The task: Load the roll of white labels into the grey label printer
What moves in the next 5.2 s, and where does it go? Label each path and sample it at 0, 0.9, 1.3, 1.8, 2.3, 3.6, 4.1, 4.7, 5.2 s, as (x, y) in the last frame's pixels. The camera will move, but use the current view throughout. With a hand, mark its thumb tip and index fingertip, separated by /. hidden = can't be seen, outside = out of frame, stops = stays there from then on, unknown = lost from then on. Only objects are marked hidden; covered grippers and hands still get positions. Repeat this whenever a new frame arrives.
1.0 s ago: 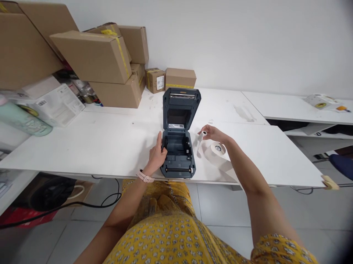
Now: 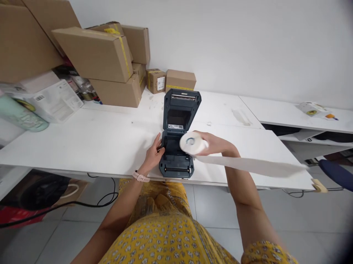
grey label printer with hinged lid: (178, 141) (178, 141) (178, 141) (178, 141) (178, 141) (177, 152) stops
large roll of white labels: (202, 150) (175, 146) stops
left hand: (165, 148)/(159, 134) (164, 148)/(160, 135) (165, 148)/(163, 137) (166, 148)/(163, 138) (173, 157)/(162, 140) (166, 162)/(156, 149) (170, 162)/(167, 152) (165, 177)/(162, 168) (179, 190)/(181, 191)

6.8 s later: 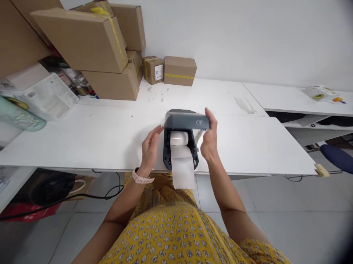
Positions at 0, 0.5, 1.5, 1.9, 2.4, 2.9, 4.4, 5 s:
large roll of white labels: (179, 139) (179, 139) (186, 132) (222, 142) (223, 146) stops
small, nearly empty paper roll: (200, 135) (200, 135) (200, 135) (200, 135) (200, 135) (215, 126) (177, 146) (177, 146)
left hand: (157, 136)/(161, 128) (167, 143)/(164, 136) (166, 143)/(164, 136) (165, 143)/(165, 136) (165, 143)/(165, 135) (166, 143)/(165, 135) (168, 141)/(166, 135) (168, 140)/(166, 135)
right hand: (207, 132)/(206, 110) (196, 74)/(197, 70) (192, 146)/(178, 122) (221, 149)/(220, 136) (213, 130)/(210, 127) (213, 130)/(207, 129) (178, 146)/(173, 144) (176, 155)/(174, 153)

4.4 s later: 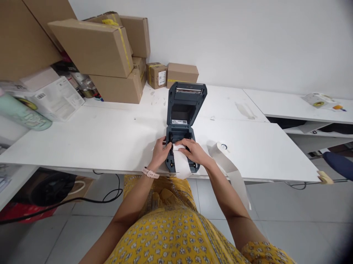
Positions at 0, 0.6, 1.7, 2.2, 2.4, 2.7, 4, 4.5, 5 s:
grey label printer with hinged lid: (181, 132) (181, 132) (181, 132) (181, 132) (183, 131) (185, 140) (184, 146) (184, 146) (186, 140)
left hand: (170, 143)/(168, 137) (170, 142)/(168, 137) (178, 146)/(179, 142) (181, 160)/(169, 138) (180, 164)/(163, 145) (181, 166)/(161, 146) (184, 177)/(188, 186) (190, 175)/(190, 177) (162, 154)/(162, 151)
right hand: (180, 148)/(175, 146) (177, 157)/(176, 155) (178, 159)/(180, 148) (221, 97)/(221, 87) (215, 83)/(200, 83) (215, 129)/(195, 122) (207, 161)/(202, 146) (184, 161)/(183, 156) (213, 156)/(214, 135)

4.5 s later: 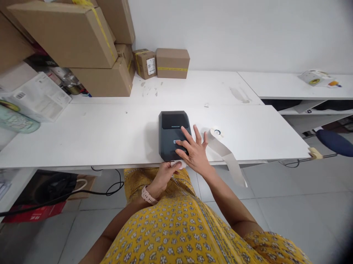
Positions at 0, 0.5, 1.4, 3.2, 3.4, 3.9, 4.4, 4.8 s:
grey label printer with hinged lid: (174, 135) (177, 129) (174, 119) stops
large roll of white labels: (216, 135) (216, 135) (216, 135) (219, 130) (196, 120) (173, 129) stops
small, nearly empty paper roll: (175, 136) (175, 136) (174, 136) (200, 136) stops
left hand: (184, 163)/(185, 165) (155, 145)/(155, 142) (165, 135)/(159, 126) (162, 134)/(155, 124) stops
right hand: (177, 150)/(176, 145) (204, 142)/(204, 121) (173, 133)/(169, 133) (215, 138)/(210, 127) (200, 139)/(190, 120) (177, 137)/(172, 126) (172, 138)/(167, 126) (169, 155)/(165, 144)

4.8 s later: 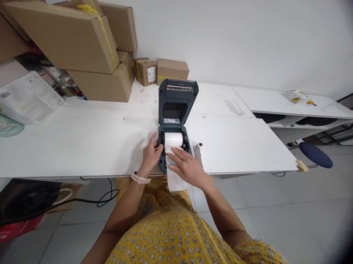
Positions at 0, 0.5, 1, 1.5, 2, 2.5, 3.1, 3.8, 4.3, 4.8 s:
grey label printer with hinged lid: (174, 128) (174, 128) (174, 128) (174, 128) (177, 137) (174, 144) stops
left hand: (162, 143)/(156, 132) (161, 144)/(157, 132) (163, 143)/(157, 135) (172, 161)/(157, 145) (171, 165)/(154, 146) (168, 153)/(157, 141) (169, 154)/(163, 143) (182, 181)/(182, 182) (157, 165)/(158, 170) (162, 160)/(157, 145)
right hand: (170, 165)/(165, 153) (169, 171)/(167, 157) (169, 173)/(165, 165) (220, 73)/(208, 69) (198, 130)/(191, 123) (188, 155)/(193, 141) (188, 156)/(193, 142) (189, 158)/(195, 144) (177, 162)/(176, 154) (199, 157)/(196, 143)

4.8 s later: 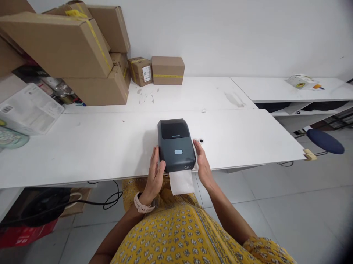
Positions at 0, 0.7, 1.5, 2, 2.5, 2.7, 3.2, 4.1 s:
grey label printer with hinged lid: (176, 144) (177, 136) (173, 132) stops
large roll of white labels: (175, 143) (175, 143) (172, 139) (174, 139) (201, 114) (196, 120) (193, 124) (193, 124)
small, nearly empty paper roll: (200, 142) (200, 142) (200, 142) (200, 142) (200, 142) (200, 142) (200, 142) (173, 145)
left hand: (162, 162)/(157, 147) (146, 143)/(149, 131) (160, 146)/(159, 138) (160, 146)/(159, 138) (160, 146)/(159, 138) (160, 146)/(160, 138) (160, 146)/(159, 138) (163, 144)/(159, 134)
right hand: (199, 156)/(196, 141) (200, 136)/(194, 114) (173, 145)/(166, 131) (181, 148)/(164, 125) (197, 116)/(202, 99) (192, 121)/(197, 107) (203, 139)/(200, 130) (171, 147)/(169, 143)

